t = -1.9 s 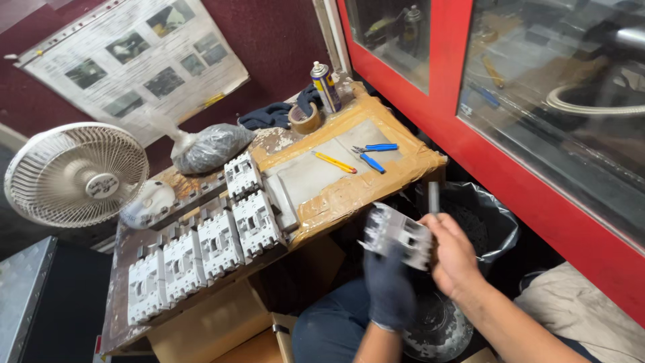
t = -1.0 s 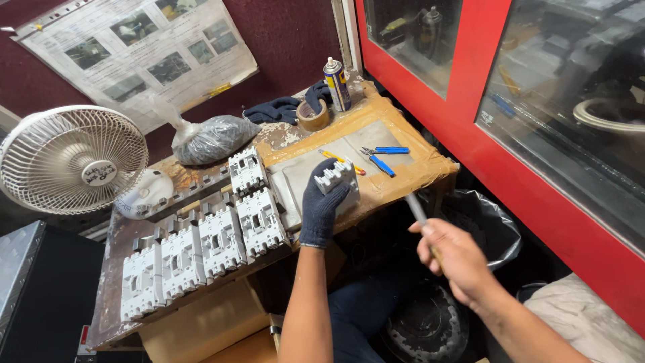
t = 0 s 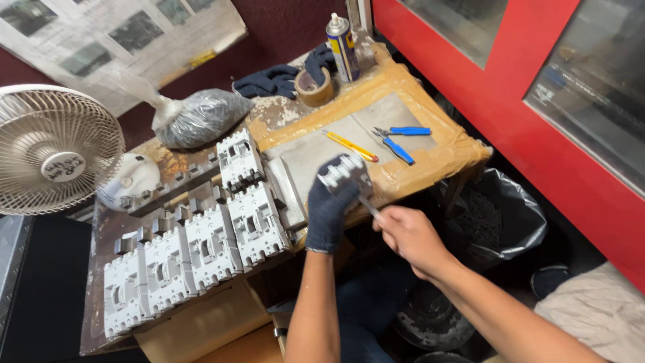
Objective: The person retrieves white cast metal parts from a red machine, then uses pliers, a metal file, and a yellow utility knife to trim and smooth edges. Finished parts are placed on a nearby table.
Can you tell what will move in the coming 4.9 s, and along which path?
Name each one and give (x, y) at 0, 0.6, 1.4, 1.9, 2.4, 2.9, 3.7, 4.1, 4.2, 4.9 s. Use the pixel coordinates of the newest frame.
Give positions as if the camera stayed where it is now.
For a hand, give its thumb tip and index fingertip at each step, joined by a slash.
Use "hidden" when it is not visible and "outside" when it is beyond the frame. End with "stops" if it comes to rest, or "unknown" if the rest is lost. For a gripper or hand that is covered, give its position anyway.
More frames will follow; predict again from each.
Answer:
white molded housing part: (345, 175) (353, 176) (429, 279) (419, 264) (444, 264) (466, 320) (416, 303) (420, 301) (417, 300) (405, 298)
flat metal file: (376, 214) (373, 202) (344, 169) stops
yellow utility knife: (351, 146) (351, 146) (351, 146) (356, 130) (421, 197) (502, 280) (456, 347) (451, 345) (449, 345) (449, 361)
left hand: (354, 185)/(344, 161) (358, 181)/(344, 155) (437, 288)/(424, 277) (430, 274)/(405, 256) (445, 246)/(451, 233) (441, 282)/(459, 283) (385, 284)/(410, 274) (391, 283)/(415, 273) (390, 283)/(411, 273) (386, 293)/(405, 265)
right hand: (370, 207)/(367, 222) (374, 204)/(373, 214) (359, 163)/(357, 152) (367, 140)/(361, 128) unknown

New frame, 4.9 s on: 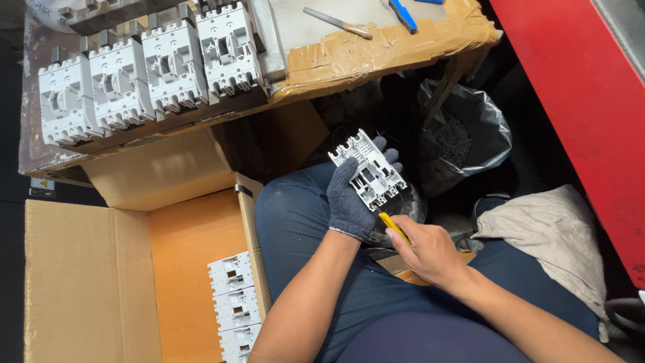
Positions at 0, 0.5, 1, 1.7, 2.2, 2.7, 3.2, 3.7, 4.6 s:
white molded housing part: (369, 170) (362, 172) (356, 174) (359, 175) (361, 169) (372, 177) (373, 183) (383, 188) (374, 181)
yellow utility knife: (394, 228) (382, 226) (409, 201) (407, 199) (416, 199) (396, 204) (389, 210) (430, 197) (398, 220)
left hand: (353, 161)/(377, 143) (350, 165)/(368, 146) (332, 159)/(355, 143) (337, 162)/(359, 150) (337, 164)/(360, 139) (350, 174)/(372, 142) (355, 179)/(373, 145) (331, 165)/(386, 149) (352, 161)/(383, 151)
right hand: (390, 233)/(390, 224) (382, 237)/(385, 225) (408, 208)/(409, 191) (406, 205)/(408, 192) (419, 206)/(406, 196) (398, 216)/(409, 221) (391, 221)/(406, 223) (408, 208)/(411, 189) (399, 224)/(397, 218)

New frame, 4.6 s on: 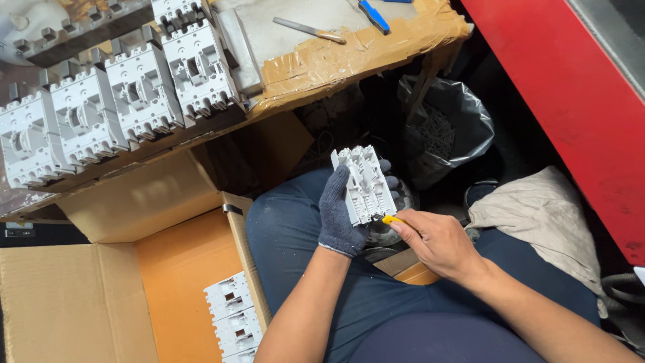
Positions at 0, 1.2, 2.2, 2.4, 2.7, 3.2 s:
yellow utility knife: (394, 222) (399, 213) (393, 220) (393, 220) (393, 218) (423, 209)
left hand: (341, 167)/(370, 154) (333, 170)/(356, 152) (334, 174)/(344, 146) (336, 175)/(344, 146) (335, 176)/(344, 148) (335, 182)/(347, 145)
right hand: (395, 225)/(392, 219) (405, 222)/(392, 201) (396, 227)/(389, 210) (394, 226)/(387, 209) (395, 227)/(386, 210) (408, 216)/(395, 209)

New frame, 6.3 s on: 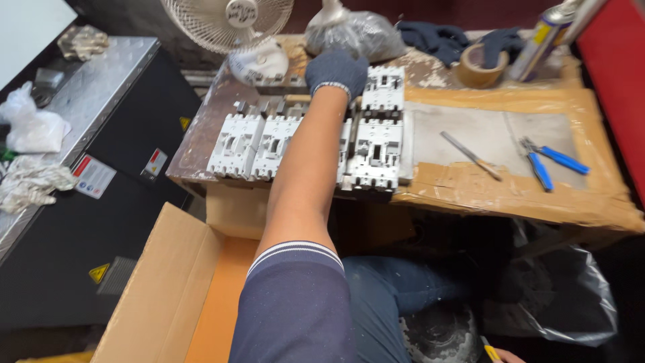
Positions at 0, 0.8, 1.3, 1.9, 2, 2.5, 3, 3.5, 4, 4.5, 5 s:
yellow utility knife: hidden (527, 339) (504, 168) stops
left hand: (361, 53)/(346, 65) (253, 107)/(225, 113) (262, 109)/(227, 114) (259, 111)/(231, 118) (259, 111)/(231, 117) (259, 113)/(231, 118) (260, 113)/(234, 117) stops

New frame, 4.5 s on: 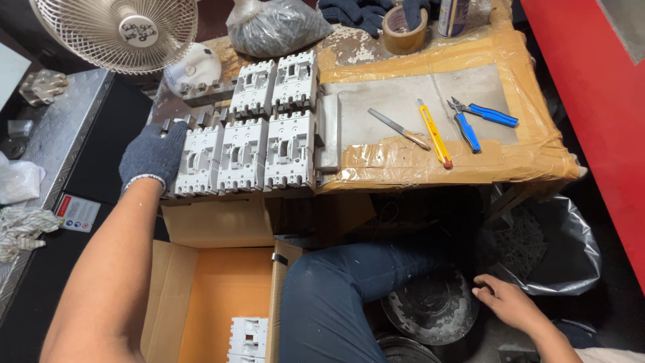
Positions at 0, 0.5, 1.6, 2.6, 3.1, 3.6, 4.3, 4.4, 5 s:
left hand: (184, 125)/(165, 132) (185, 125)/(164, 132) (185, 125)/(164, 131) (184, 125)/(164, 131) (185, 127)/(140, 116) (185, 126)/(166, 120) (185, 126)/(164, 118) (185, 126)/(166, 120) (184, 125)/(166, 126)

